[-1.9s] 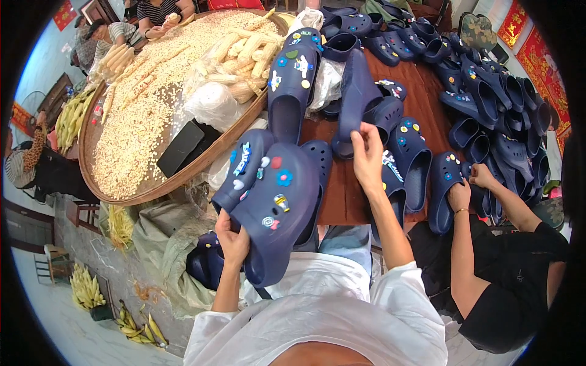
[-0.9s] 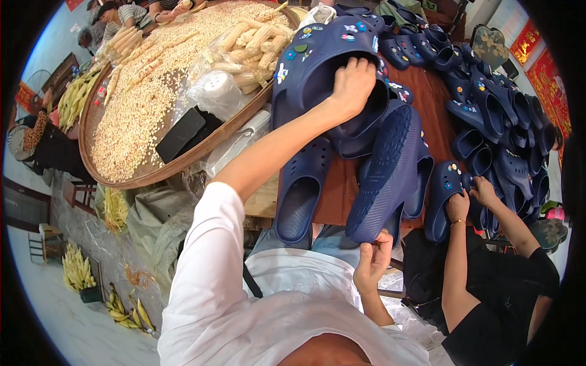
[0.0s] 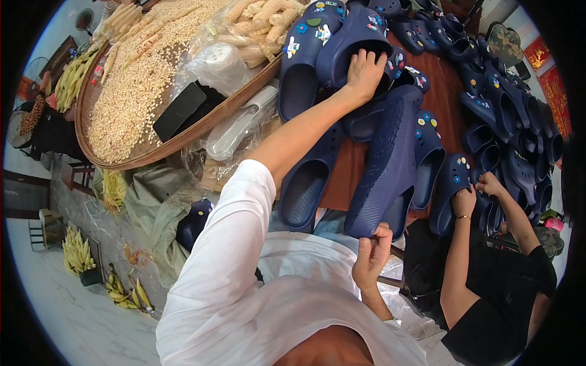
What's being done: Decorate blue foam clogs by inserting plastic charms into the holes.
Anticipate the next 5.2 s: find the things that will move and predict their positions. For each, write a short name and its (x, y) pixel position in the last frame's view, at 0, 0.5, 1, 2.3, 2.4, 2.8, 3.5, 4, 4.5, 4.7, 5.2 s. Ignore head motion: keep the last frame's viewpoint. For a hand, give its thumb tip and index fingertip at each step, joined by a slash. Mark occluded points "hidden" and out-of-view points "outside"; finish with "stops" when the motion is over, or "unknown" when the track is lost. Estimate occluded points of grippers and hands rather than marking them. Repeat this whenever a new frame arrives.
pair of decorated navy clogs: (357, 51) (364, 63) stops
plain navy clog: (386, 160) (383, 164) (361, 180) (325, 152) (326, 151) (332, 134) stops
plain navy clog: (309, 178) (309, 178) (288, 192) (275, 162) (277, 160) (276, 145) stops
left hand: (373, 72)/(385, 53) (337, 152)/(342, 125) (267, 187)/(276, 170) (259, 166)/(265, 141) (261, 168)/(265, 142) (290, 189)/(302, 174) (305, 191)/(321, 172) (307, 194)/(324, 175) (304, 198)/(323, 182) (306, 199)/(325, 184) (305, 202)/(322, 189)
right hand: (362, 237)/(367, 230) (355, 239)/(359, 231) (324, 256)/(332, 250) (312, 216)/(312, 208) (311, 217)/(312, 207) (305, 216)/(306, 209) (355, 154)/(354, 149) (403, 58)/(402, 55) (384, 34)/(387, 38) (380, 33)/(382, 42) (375, 31)/(381, 43)

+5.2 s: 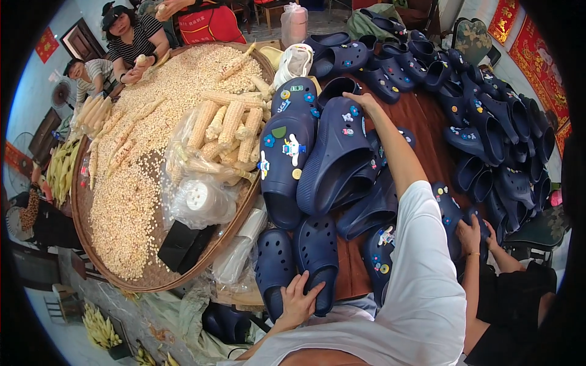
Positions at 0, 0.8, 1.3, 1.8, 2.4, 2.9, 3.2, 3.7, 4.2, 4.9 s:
navy clog with removable charms: (340, 91) (362, 78) (346, 195) (306, 307) (304, 313) (303, 318) stops
left hand: (310, 297)/(322, 285) (311, 294)/(322, 283) (309, 293)/(317, 282) (275, 293)/(270, 280) (286, 296)/(274, 278) (306, 305)/(284, 289) (306, 303)/(282, 289) (305, 303)/(283, 288) (303, 303)/(283, 288) (309, 301)/(291, 285)
right hand: (339, 94)/(347, 103) (368, 85)/(370, 94) (368, 191)/(369, 178) (331, 295)/(337, 292) (329, 288)/(331, 274) (329, 284)/(330, 280) (328, 280)/(330, 279) (329, 273)/(328, 275) (332, 275)/(330, 275) (332, 272)/(336, 267)

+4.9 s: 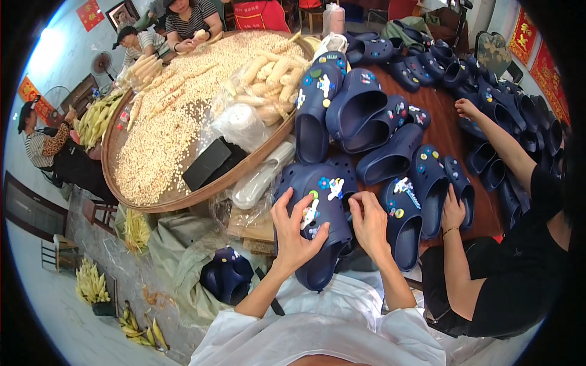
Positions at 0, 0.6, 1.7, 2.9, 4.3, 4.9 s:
small white cartoon charm: (336, 188) (341, 188) (366, 206) hidden hidden hidden
blue flower charm: (323, 183) (323, 183) (323, 183) (335, 191) hidden hidden
small lilac charm: (313, 231) (313, 231) (313, 231) (313, 231) (335, 225) (359, 212)
left hand: (325, 225)/(311, 196) (329, 215)/(324, 190) (330, 212)/(328, 191) (325, 219)/(321, 196) (315, 216)/(320, 197) (314, 217)/(319, 199)
right hand: (351, 201)/(355, 199) (331, 185)/(342, 179) (361, 203)/(367, 202) (326, 189)/(338, 185) (332, 229)/(337, 219) (367, 213)/(366, 208)

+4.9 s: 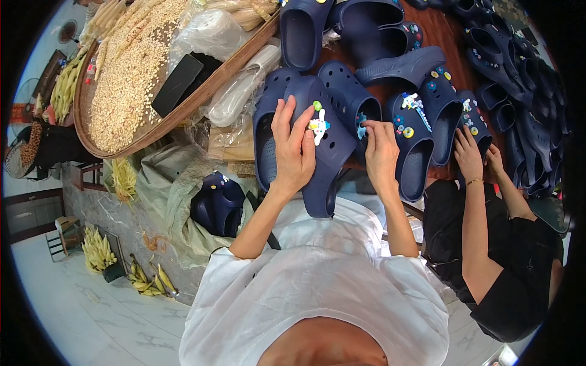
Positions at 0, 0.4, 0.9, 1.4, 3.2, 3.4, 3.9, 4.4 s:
white long-eared character charm: (319, 126) (319, 126) (320, 126) (322, 125) (366, 128) stops
left hand: (307, 131)/(311, 109) (307, 149)/(299, 122) (310, 153)/(295, 124) (312, 151)/(296, 122) (328, 152)/(293, 117) (332, 151)/(296, 116) (334, 157)/(298, 120) (329, 153)/(294, 116)
right hand: (369, 128)/(368, 123) (371, 126)/(370, 123) (313, 137)/(330, 115) (307, 131)/(330, 116) (324, 110)/(325, 98) (323, 108)/(325, 101) (320, 106)/(330, 107) (319, 108)/(326, 100)

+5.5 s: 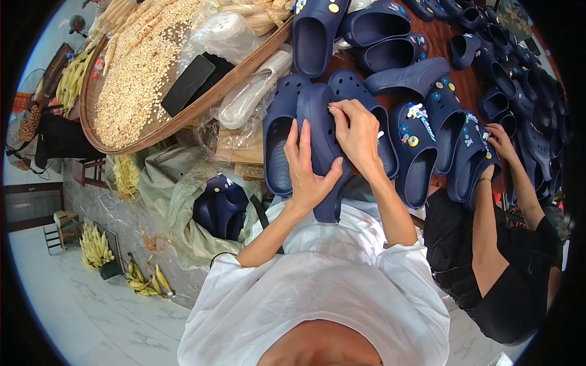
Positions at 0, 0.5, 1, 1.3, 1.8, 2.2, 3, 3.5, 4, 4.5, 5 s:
plain navy clog: (362, 108) (362, 108) (362, 108) (362, 108) (362, 108) (362, 108) (362, 108) (362, 108) (363, 114) (346, 116) (352, 102)
navy clog with removable charms: (323, 148) (326, 148) (327, 139) (335, 141) (338, 143) (378, 105) (409, 27) (396, 23) (389, 35) stops
round green charm: (331, 107) (338, 103) (372, 126) stops
left hand: (337, 160)/(305, 122) (337, 162)/(305, 123) (336, 161)/(304, 122) (335, 161)/(304, 123) (336, 167)/(303, 124) (334, 175)/(305, 125) (380, 40)/(356, 27) (381, 34)/(358, 28) (349, 64)/(336, 50) (341, 86)/(304, 66) (378, 99)/(313, 58)
right hand: (336, 108)/(335, 104) (342, 101)/(341, 102) (379, 129)/(378, 124) (380, 141)/(378, 132) (364, 155)/(359, 137) (384, 128)/(386, 110) (381, 167)/(384, 158) (365, 153)/(371, 138) (356, 127)/(364, 122) (370, 117)/(362, 108) (379, 118)/(364, 112)

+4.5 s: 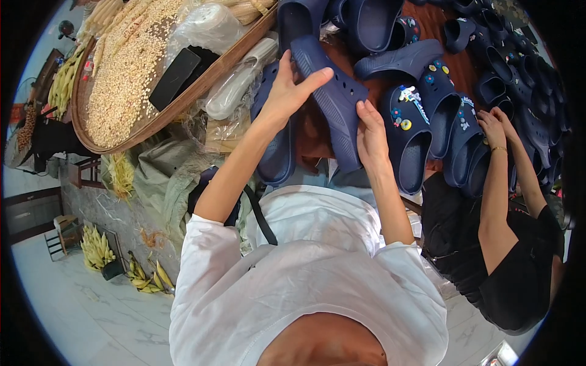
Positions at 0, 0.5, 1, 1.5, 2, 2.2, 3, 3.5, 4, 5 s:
plain navy clog: (331, 101) (338, 86) (354, 60) (304, 63) (301, 71) (304, 75) (259, 39) (255, 32) (256, 42) (256, 42)
left hand: (326, 71)/(289, 53) (366, 82)/(298, 45) (381, 88)/(319, 18) (284, 26)/(290, 17) (253, 30)/(281, 23) (254, 35)/(287, 32) (252, 50)/(230, 36) (254, 51)/(225, 31) (294, 159)/(282, 130) (319, 147)/(317, 124)
right hand: (359, 101)/(351, 93) (369, 102)/(354, 97) (355, 120)/(353, 115) (354, 120)/(351, 115) (338, 118)/(332, 108) (338, 125)/(333, 108) (297, 114)/(302, 98) (323, 133)/(323, 118) (324, 144)/(331, 111) (350, 122)/(352, 108)

